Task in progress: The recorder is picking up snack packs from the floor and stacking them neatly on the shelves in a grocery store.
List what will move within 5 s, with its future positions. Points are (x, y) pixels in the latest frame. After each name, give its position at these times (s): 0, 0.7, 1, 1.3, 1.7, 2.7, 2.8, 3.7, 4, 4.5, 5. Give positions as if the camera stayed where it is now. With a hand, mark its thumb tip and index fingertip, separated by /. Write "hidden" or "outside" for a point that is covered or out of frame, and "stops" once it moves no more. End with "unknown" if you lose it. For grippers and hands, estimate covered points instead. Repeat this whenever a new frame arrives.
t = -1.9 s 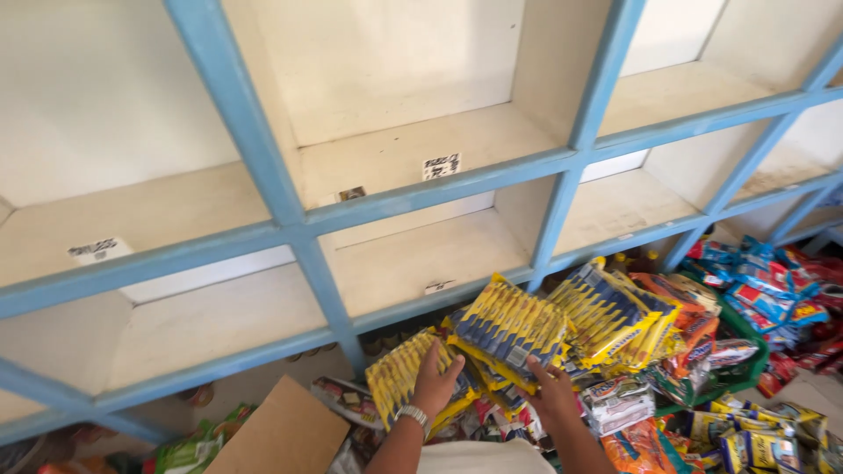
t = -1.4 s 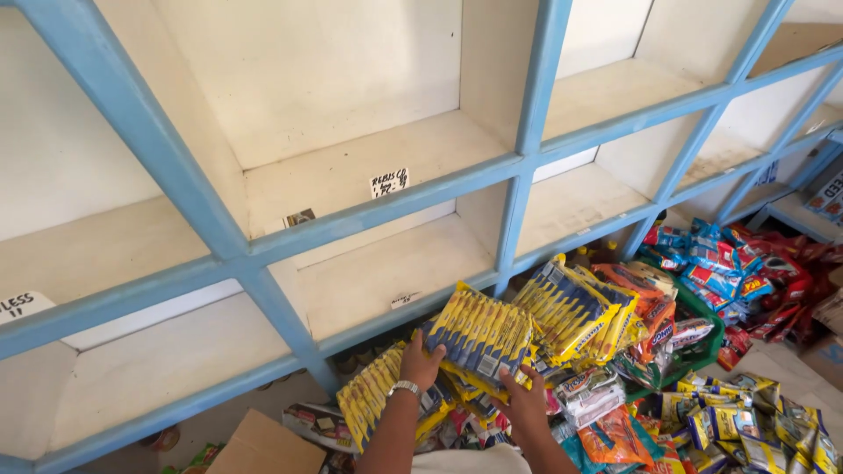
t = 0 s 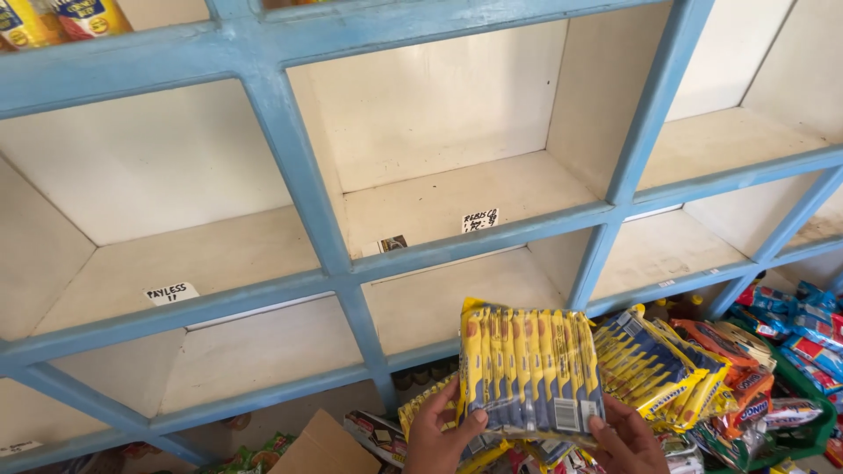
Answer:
yellow and blue biscuit multipack: (529, 369) (467, 242) (438, 197) (417, 168) (404, 163) (405, 189) (403, 189) (389, 193) stops
left hand: (481, 410)/(462, 379) (425, 296)/(404, 267) (398, 235)/(369, 211) (382, 199)/(389, 189) (379, 202)/(375, 184) (388, 219)/(376, 190) (387, 220)/(375, 191) (386, 227)/(381, 211) (384, 228)/(377, 212) (385, 229)/(372, 209) (390, 228)/(391, 221)
right hand: (599, 425)/(599, 401) (540, 275)/(537, 257) (501, 217)/(502, 206) (470, 186)/(473, 180) (454, 171)/(458, 165) (451, 192)/(458, 192) (451, 192)/(459, 190) (423, 198)/(443, 193) (422, 211)/(442, 195) (430, 224)/(441, 196) (428, 217)/(441, 183)

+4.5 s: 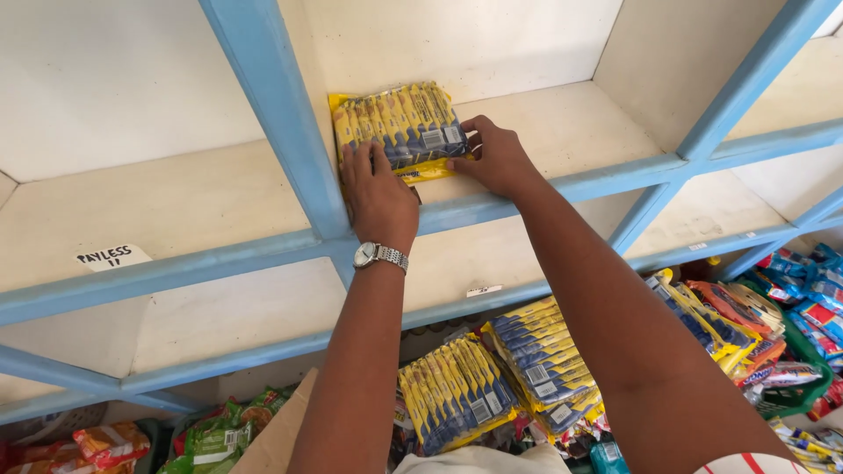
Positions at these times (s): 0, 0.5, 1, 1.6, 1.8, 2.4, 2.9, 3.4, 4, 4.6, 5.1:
yellow and blue biscuit multipack: (398, 130) (400, 122) (421, 186) stops
left hand: (394, 175)/(377, 147) (402, 175)/(403, 165) (415, 360)/(412, 333) (422, 411)/(403, 407) (428, 397)/(412, 389) (433, 413)/(428, 403) (434, 426)/(421, 415) (433, 426)/(419, 415) (433, 426)/(423, 416) (433, 424)/(425, 416) (436, 419)/(421, 408)
right hand: (449, 169)/(463, 132) (448, 160)/(467, 115) (511, 288)/(513, 269) (514, 420)/(521, 397) (505, 413)/(521, 389) (494, 396)/(509, 383) stops

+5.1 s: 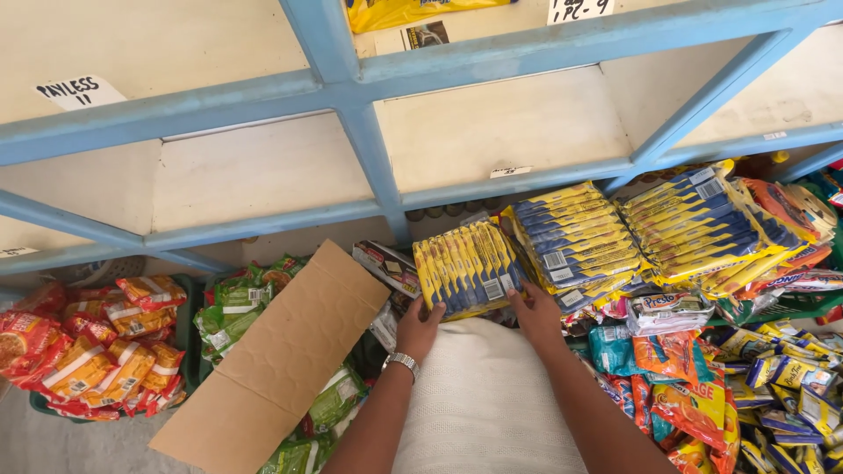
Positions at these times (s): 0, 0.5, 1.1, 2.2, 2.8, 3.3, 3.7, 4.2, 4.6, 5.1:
yellow and blue biscuit multipack: (468, 269) (471, 270) (510, 250) outside outside outside outside outside outside outside
left hand: (443, 306)/(428, 295) (443, 317)/(424, 295) (462, 318)/(436, 279) outside outside outside outside outside outside outside
right hand: (509, 291)/(523, 281) (521, 301)/(527, 290) (585, 308)/(591, 286) outside outside outside outside outside outside outside

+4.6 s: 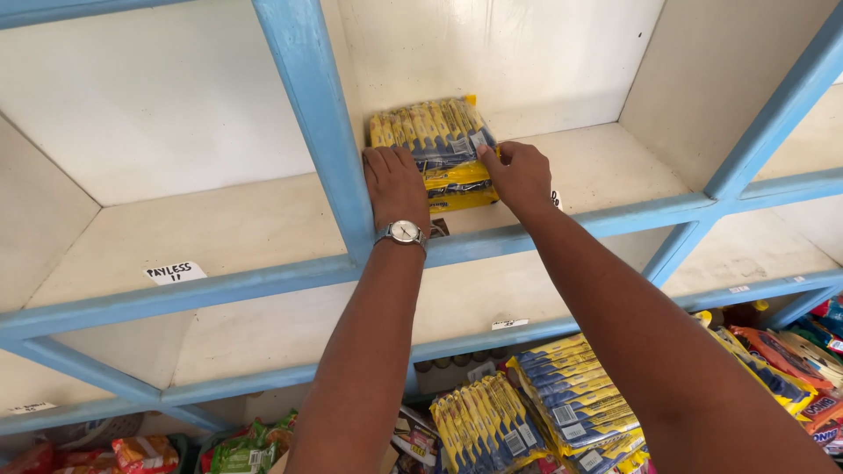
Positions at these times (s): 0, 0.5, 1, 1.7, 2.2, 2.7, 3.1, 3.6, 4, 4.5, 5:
yellow and blue biscuit multipack: (432, 138) (430, 140) (433, 139) (433, 140) (435, 140) (431, 155) stops
yellow and blue biscuit multipack: (576, 392) (576, 392) (576, 392) (576, 392) (576, 392) (576, 392) (576, 392) (576, 392) (576, 392) (592, 380) (593, 378)
left hand: (403, 179)/(390, 150) (404, 183)/(388, 150) (405, 181)/(392, 159) (406, 183)/(396, 161) (418, 207)/(427, 147) (470, 398)/(491, 369) outside/(497, 471) outside/(500, 473) (503, 470)/(499, 440) (530, 366)/(514, 341) (528, 367)/(520, 349)
right hand: (480, 147)/(491, 169) (480, 149)/(490, 170) (481, 147)/(493, 170) (482, 149)/(494, 168) (527, 168)/(544, 137) (546, 328)/(561, 297) (565, 471)/(577, 444) outside/(575, 457) (574, 432)/(613, 434) (576, 427)/(619, 423) (582, 431)/(625, 423)

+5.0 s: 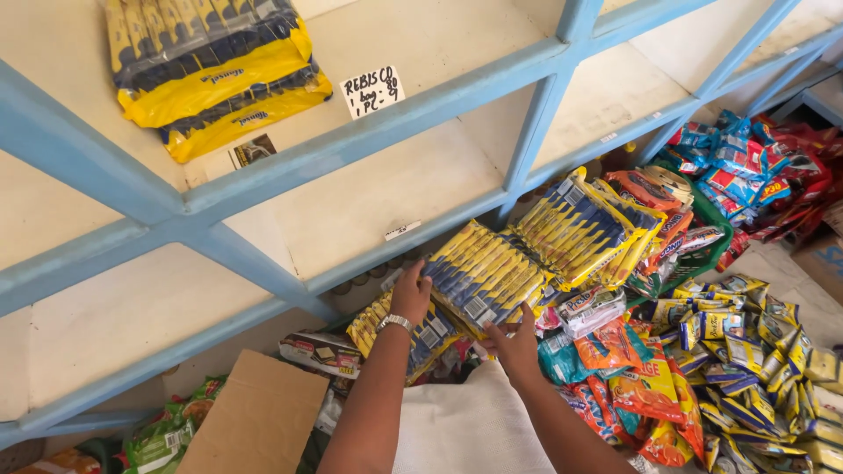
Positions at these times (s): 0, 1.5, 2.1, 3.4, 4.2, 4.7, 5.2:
yellow and blue biscuit multipack: (485, 275) (486, 311) (480, 317) (478, 333) (472, 333) (456, 343) (427, 363)
left hand: (430, 277)/(421, 259) (451, 353)/(435, 333) (454, 365)/(432, 342) (458, 386)/(431, 357) (455, 390)/(427, 353) (444, 400)/(414, 360) (425, 424)/(392, 382)
right hand: (487, 324)/(526, 303) (526, 345)/(537, 329) (536, 339)/(538, 328) (531, 356)/(533, 336) (524, 361)/(535, 331) (519, 366)/(526, 338) (499, 378)/(504, 345)

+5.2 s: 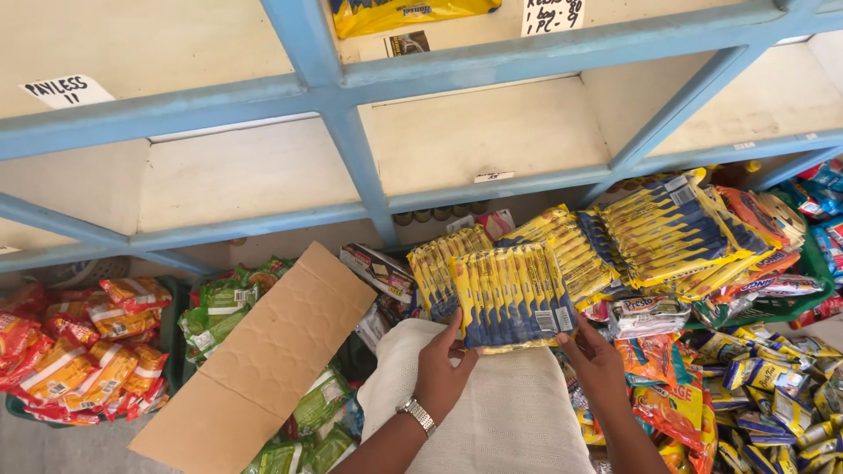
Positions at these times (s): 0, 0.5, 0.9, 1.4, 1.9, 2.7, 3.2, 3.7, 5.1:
yellow and blue biscuit multipack: (512, 296) (502, 304) (503, 287) (521, 254) (549, 220) outside outside outside outside
left hand: (480, 353)/(458, 307) (468, 362)/(444, 315) (458, 351)/(435, 306) (461, 336)/(433, 275) (472, 311)/(443, 238) (463, 53)/outside outside outside outside
right hand: (560, 338)/(572, 311) (552, 345)/(564, 320) (557, 333)/(570, 304) (587, 317)/(604, 277) (617, 297)/(639, 253) (624, 40)/outside outside outside outside

